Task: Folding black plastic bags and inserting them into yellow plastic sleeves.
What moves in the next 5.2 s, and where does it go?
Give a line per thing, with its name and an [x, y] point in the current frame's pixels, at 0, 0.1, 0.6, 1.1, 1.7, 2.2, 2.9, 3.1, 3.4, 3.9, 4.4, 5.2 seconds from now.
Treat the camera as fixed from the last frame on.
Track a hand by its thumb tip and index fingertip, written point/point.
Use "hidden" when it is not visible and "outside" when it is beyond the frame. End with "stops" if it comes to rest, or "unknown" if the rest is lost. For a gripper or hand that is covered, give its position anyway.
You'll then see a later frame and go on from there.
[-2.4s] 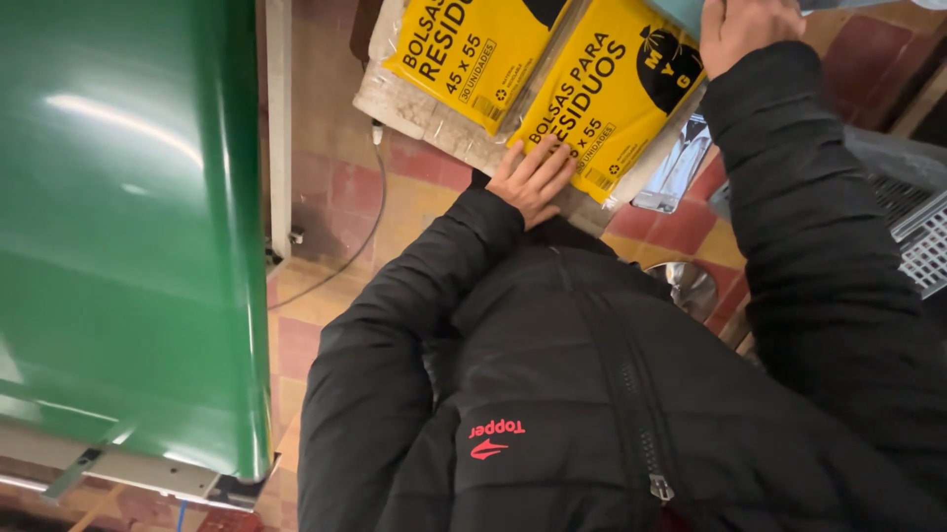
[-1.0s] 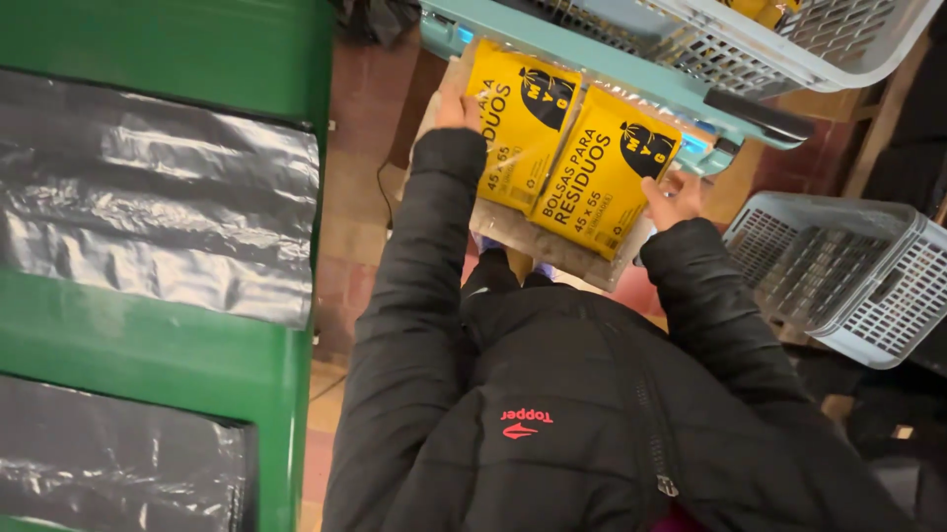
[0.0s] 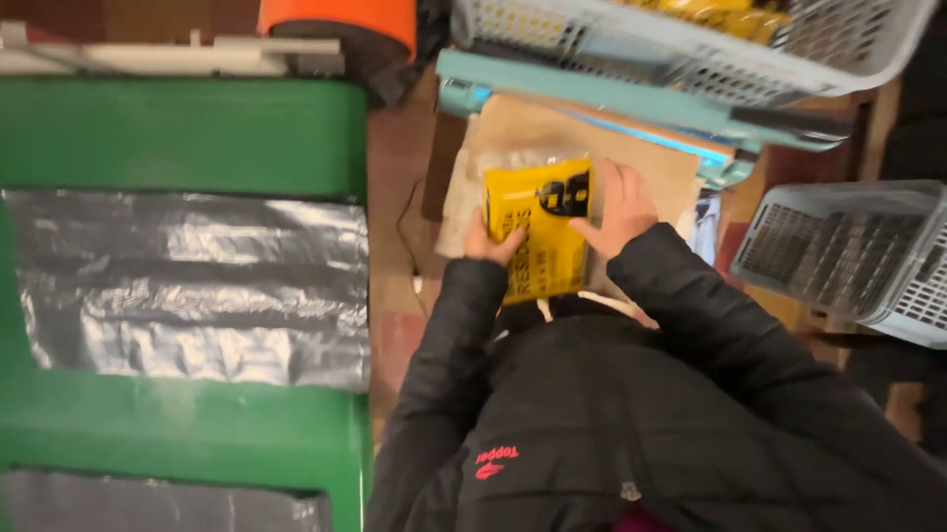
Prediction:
yellow pack of bags: [530, 229] [537, 233] [675, 3] hidden hidden hidden hidden hidden hidden hidden hidden hidden
yellow pack of bags: [542, 225] [553, 226] outside hidden hidden hidden hidden hidden hidden hidden hidden hidden
stack of black plastic bags: [192, 288] [192, 288] [192, 288] [192, 288] [221, 340] [239, 296] [252, 278] stops
stack of black plastic bags: [163, 505] [163, 505] [163, 505] [163, 505] [163, 505] [163, 505] [228, 530] [247, 498] [263, 511] [259, 526] [244, 531] [208, 526]
left hand: [524, 231]/[499, 211] [530, 241]/[504, 218] [497, 304]/[467, 285] [406, 384]/[358, 382] [338, 432]/[329, 430] [231, 382]/[226, 387] [262, 518]/[236, 531] outside outside outside outside outside
right hand: [574, 222]/[603, 164] [579, 225]/[611, 141] outside [604, 80]/[593, 48] [374, 274]/[358, 280] [191, 254]/[175, 222] [193, 441]/[181, 421] [277, 496]/[276, 475] [274, 483]/[288, 471] [289, 484]/[300, 476] [296, 494]/[321, 477] [263, 488]/[280, 503]

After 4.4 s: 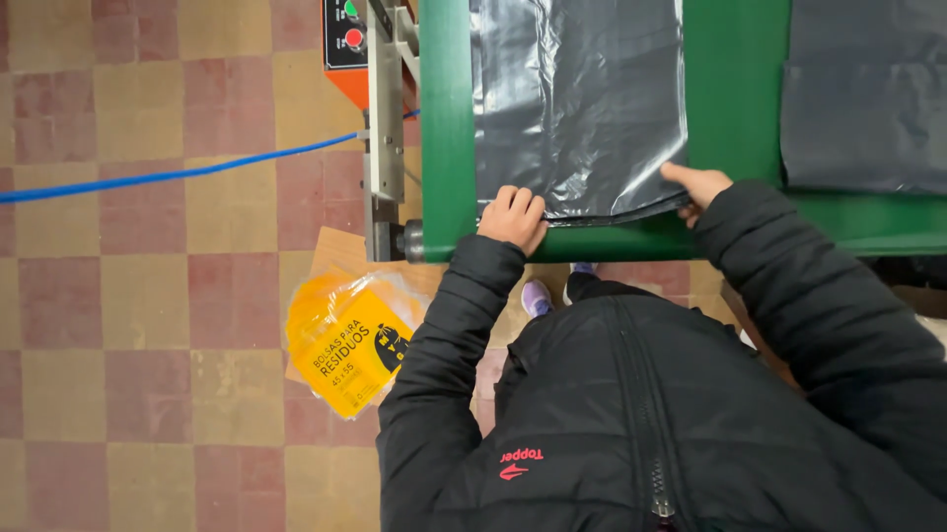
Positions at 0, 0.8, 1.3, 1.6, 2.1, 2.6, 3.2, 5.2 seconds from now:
stack of black plastic bags: [580, 96] [633, 63] [598, 52] [595, 54] [609, 88] [612, 99] [630, 71] [635, 140]
left hand: [542, 217]/[538, 205] [577, 206]/[579, 195] [517, 75]/[510, 67] [516, 60]/[510, 61] [503, 77]/[501, 75] [505, 70]/[500, 69] [583, 39]/[579, 5] [682, 245]/[693, 233]
right hand: [666, 166]/[672, 192] [777, 149]/[763, 170] outside unknown

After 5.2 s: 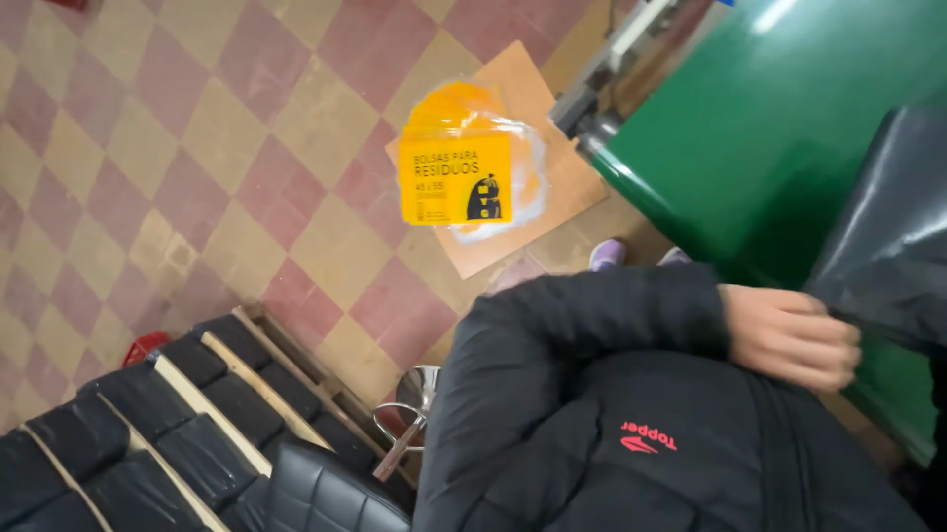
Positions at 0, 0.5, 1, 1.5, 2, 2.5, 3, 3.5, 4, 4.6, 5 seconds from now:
stack of black plastic bags: [895, 229] [896, 240] [897, 247] [938, 337] [916, 286] [854, 271] [906, 253] [871, 242] [871, 242] [834, 304] hidden
yellow printed plastic sleeve: [456, 179] [458, 169] [463, 165] outside outside outside outside outside outside outside outside
left hand: [817, 356]/[840, 357] [523, 178]/[509, 176] [470, 157]/[472, 156] outside outside outside outside [846, 144]/[829, 151] [858, 159]/[838, 162] [766, 265]/[748, 269] outside

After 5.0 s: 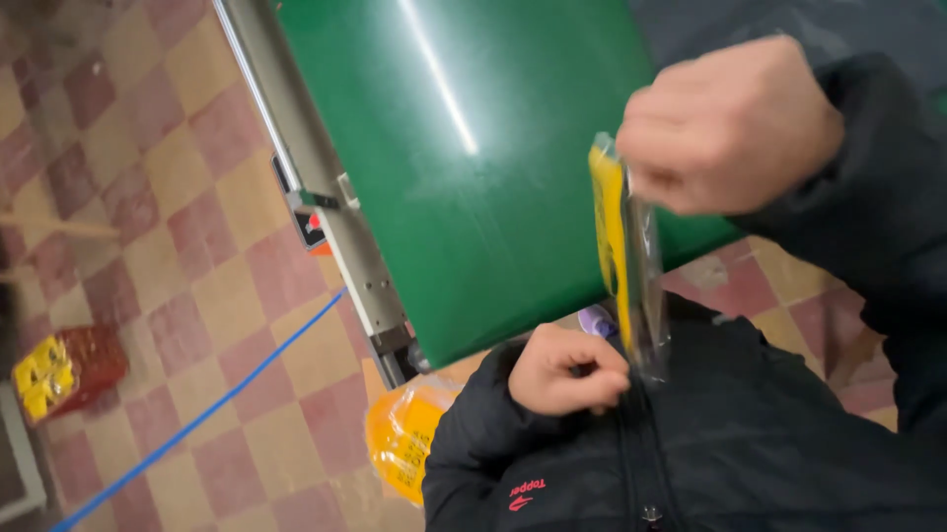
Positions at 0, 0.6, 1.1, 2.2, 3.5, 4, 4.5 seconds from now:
yellow printed plastic sleeve: [624, 251] outside outside outside outside outside outside
left hand: [609, 358]/[606, 360] outside outside outside outside outside outside
right hand: [633, 161]/[648, 154] outside outside outside outside unknown

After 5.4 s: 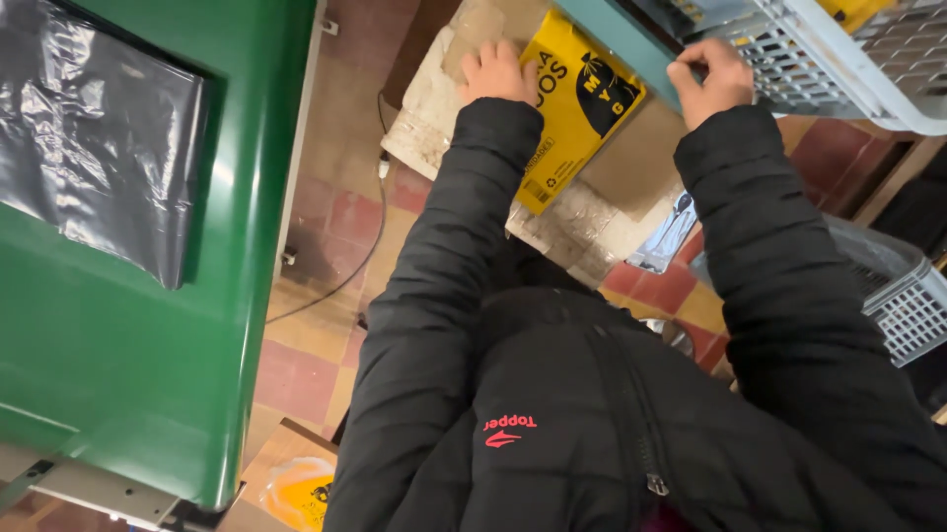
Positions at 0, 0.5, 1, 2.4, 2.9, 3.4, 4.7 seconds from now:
teal heat sealer arm: [629, 41] [638, 32] outside stops
stack of black plastic bags: [92, 140] [92, 140] [92, 140] [92, 140] [73, 142] outside [154, 351]
yellow printed plastic sleeve: [570, 111] [569, 114] [535, 181] hidden hidden hidden hidden
left hand: [533, 66]/[509, 50] [529, 65]/[516, 54] [481, 156]/[477, 152] [201, 274]/[171, 271] [140, 281]/[111, 278] [80, 276]/outside outside
right hand: [676, 68]/[686, 58] [698, 59]/[706, 59] [595, 172]/[611, 129] unknown

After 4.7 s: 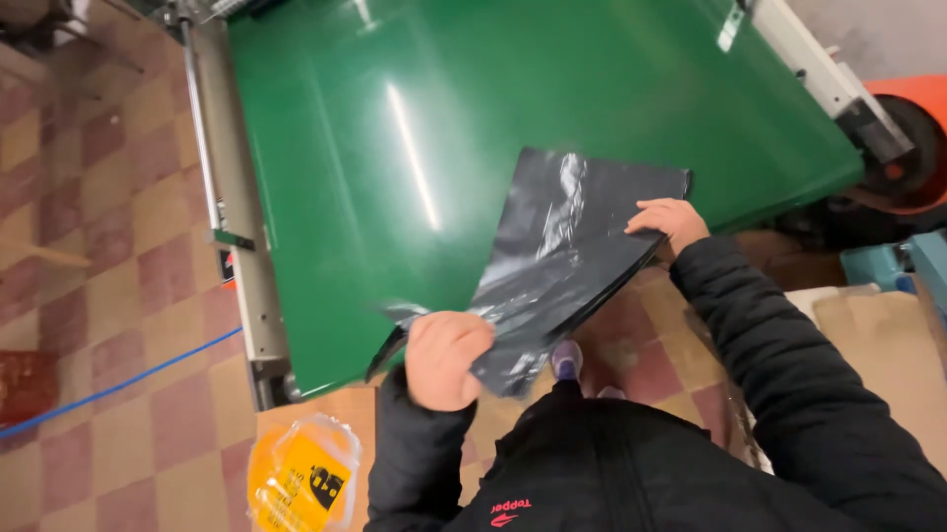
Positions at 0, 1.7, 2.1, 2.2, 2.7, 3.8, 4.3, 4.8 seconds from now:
stack of black plastic bags: [555, 266] [553, 143] [637, 89] [640, 86] [663, 110] [596, 115] [612, 140] [619, 127]
left hand: [480, 353]/[487, 335] [487, 259]/[493, 214] [651, 196]/[658, 166] [665, 194]/[668, 167] [702, 213]/[700, 191] outside [614, 35]/[621, 32] [596, 111]/[590, 74]
right hand: [645, 236]/[633, 228] [772, 34]/[776, 31] outside [628, 1]/[636, 7] [681, 124]/[685, 125] [685, 154]/[688, 146] [700, 184]/[705, 173] [718, 176]/[734, 157]

